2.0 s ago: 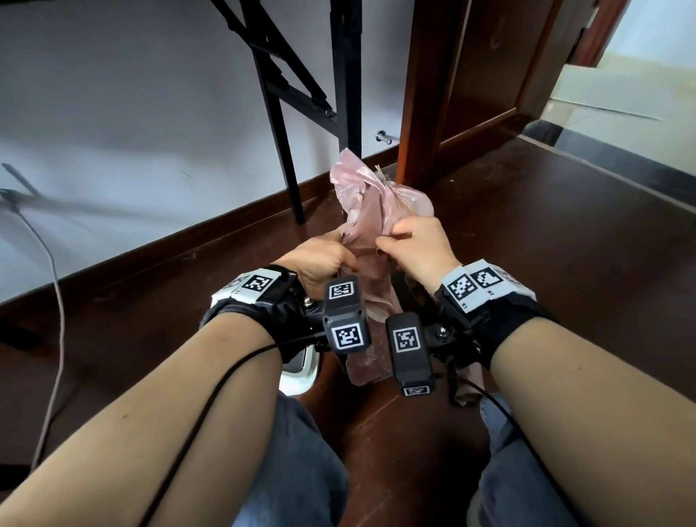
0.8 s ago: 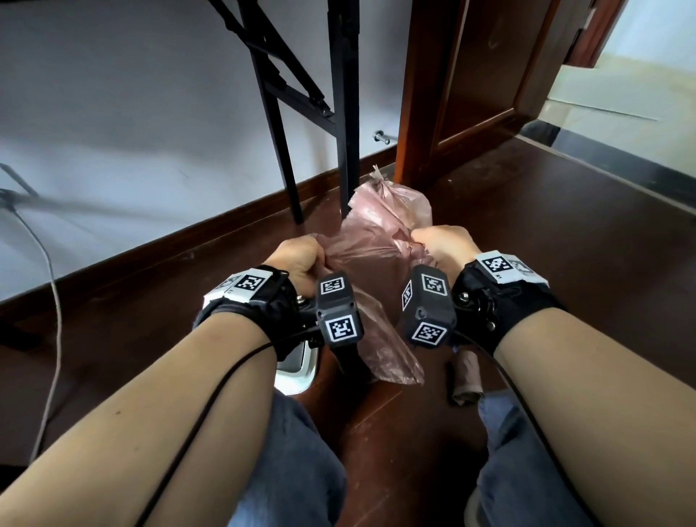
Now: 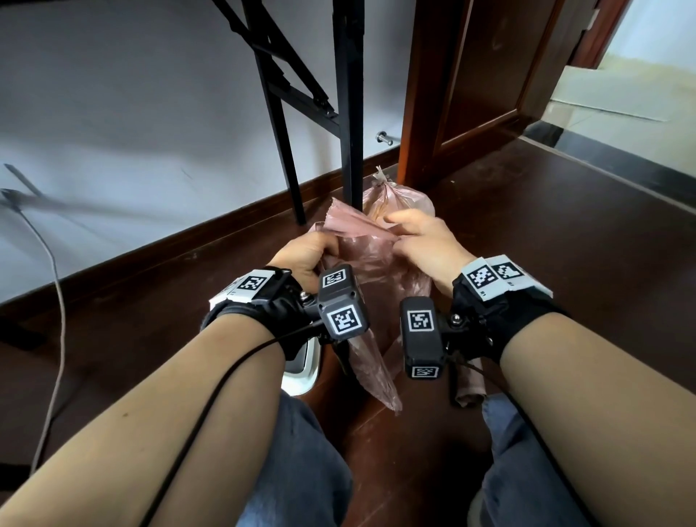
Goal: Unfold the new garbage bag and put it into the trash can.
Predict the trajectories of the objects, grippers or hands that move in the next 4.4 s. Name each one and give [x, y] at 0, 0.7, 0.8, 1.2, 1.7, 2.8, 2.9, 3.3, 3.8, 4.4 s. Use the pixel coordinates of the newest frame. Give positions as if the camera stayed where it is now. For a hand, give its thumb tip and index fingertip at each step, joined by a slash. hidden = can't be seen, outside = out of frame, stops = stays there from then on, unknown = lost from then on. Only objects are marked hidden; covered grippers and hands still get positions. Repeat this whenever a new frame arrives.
pink plastic garbage bag: [370, 272] [374, 267] [372, 267] [366, 262] [380, 253] [371, 261] [365, 258] [346, 271] [358, 285] [380, 275]
left hand: [333, 262]/[339, 249] [359, 243]/[360, 250] [357, 241]/[357, 249] [344, 230]/[349, 237] [363, 270]/[354, 278] [320, 259]/[327, 231] [318, 255]/[328, 233] [297, 259]/[307, 246] [350, 260]/[344, 264] [368, 227]/[380, 238]
right hand: [395, 252]/[385, 220] [405, 220]/[400, 227] [422, 215]/[417, 228] [380, 247]/[393, 246] [403, 226]/[404, 243] [414, 219]/[408, 208] [407, 213]/[399, 192] [406, 254]/[407, 242] [382, 277]/[378, 265] [370, 244]/[376, 254]

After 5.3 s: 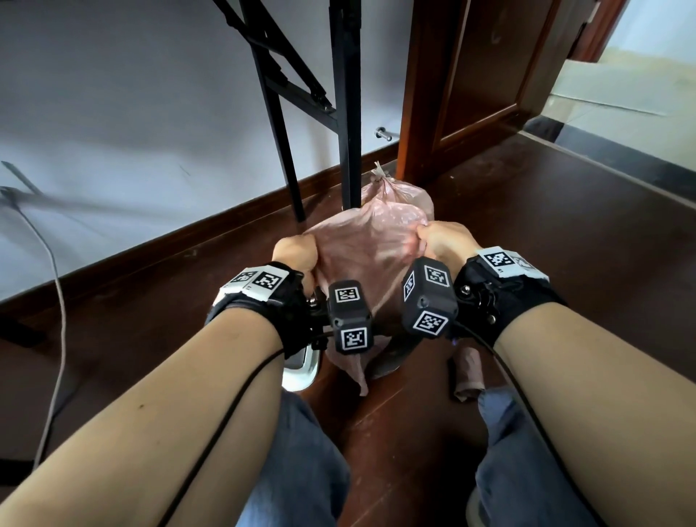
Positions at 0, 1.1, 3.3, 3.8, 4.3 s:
left hand: [317, 238]/[330, 243] [351, 262]/[331, 265] [351, 259]/[341, 268] [328, 252]/[313, 239] [291, 247]/[289, 258]
right hand: [414, 228]/[413, 227] [419, 245]/[412, 245] [403, 217]/[393, 242] [407, 243]/[411, 243] [421, 255]/[428, 254]

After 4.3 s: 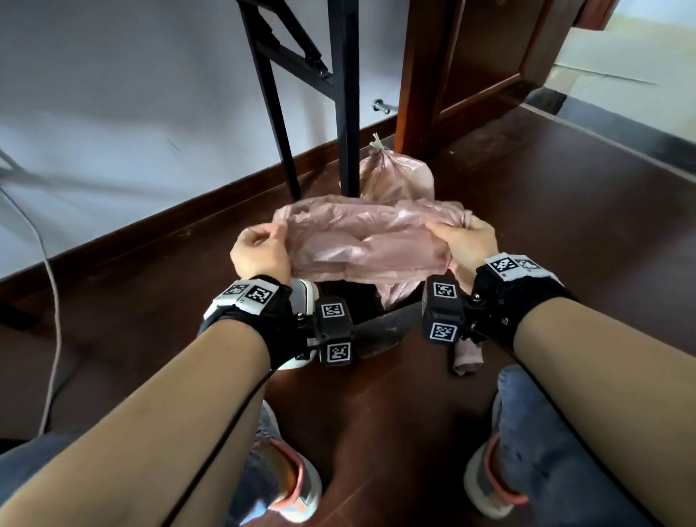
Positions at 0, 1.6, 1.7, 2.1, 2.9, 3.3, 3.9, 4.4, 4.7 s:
pink plastic garbage bag: [368, 241] [370, 287] [372, 285] [370, 282] [364, 274] [370, 274] [372, 285] stops
right hand: [423, 227]/[430, 226] [445, 273]/[444, 272] [441, 265]/[440, 263] [437, 239]/[439, 230] [403, 215]/[403, 214] [393, 217]/[395, 209] [395, 234]/[404, 249] [375, 284]/[376, 282] [393, 286]/[404, 278]

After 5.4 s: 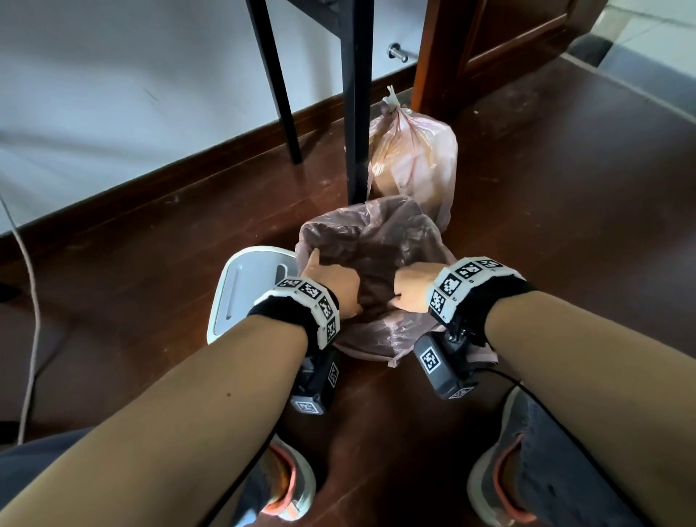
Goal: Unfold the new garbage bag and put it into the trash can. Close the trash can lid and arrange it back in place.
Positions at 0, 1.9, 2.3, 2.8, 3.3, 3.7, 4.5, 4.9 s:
white and grey trash can lid: [250, 285] [250, 285] [248, 302] [258, 296] [259, 301] [257, 311] [201, 293] [157, 239]
left hand: [366, 301]/[354, 297] [245, 346]/[240, 353] [211, 343]/[206, 349] [233, 348]/[224, 323] [233, 361]/[216, 339] [235, 379]/[223, 361] [168, 360]/[159, 342] [106, 338]/[89, 321]
right hand: [386, 295]/[402, 293] [308, 368]/[304, 360] [251, 347]/[248, 332] [262, 346]/[265, 325] [267, 350]/[278, 331] [280, 353]/[293, 325] [235, 309]/[256, 312] [220, 265]/[228, 283]

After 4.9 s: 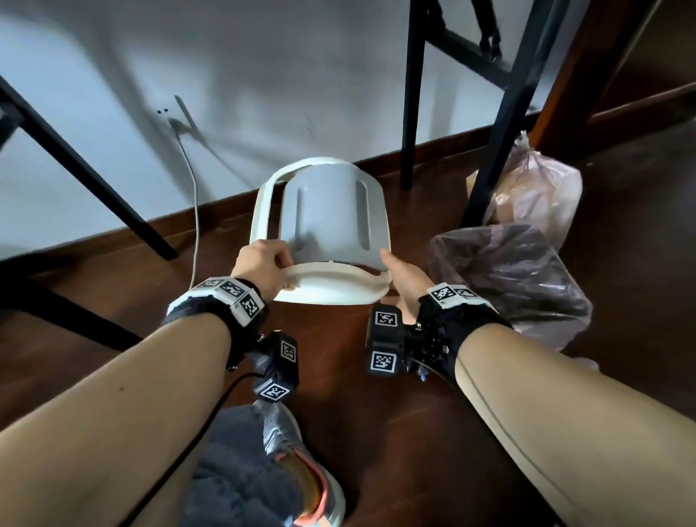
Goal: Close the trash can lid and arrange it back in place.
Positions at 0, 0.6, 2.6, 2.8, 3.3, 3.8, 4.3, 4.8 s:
pink plastic garbage bag: [513, 280] [513, 280] [513, 280] [513, 280] [513, 280] [489, 369] [466, 372] hidden
white and grey trash can lid: [324, 226] [458, 191] [509, 273] [508, 273] [506, 273] [495, 274] [474, 280] [479, 272]
left hand: [293, 287]/[290, 271] [398, 266]/[393, 246] [456, 314]/[456, 311] [461, 308]/[456, 311] [434, 281]/[442, 312] [398, 281]/[410, 306] [388, 287]/[390, 320] [389, 256]/[410, 293]
right hand: [381, 251]/[375, 269] [514, 222]/[520, 251] [597, 289]/[574, 303] [580, 275]/[564, 296] [579, 276]/[570, 304] [580, 298]/[563, 320] [577, 256]/[561, 286] [575, 243]/[549, 275]

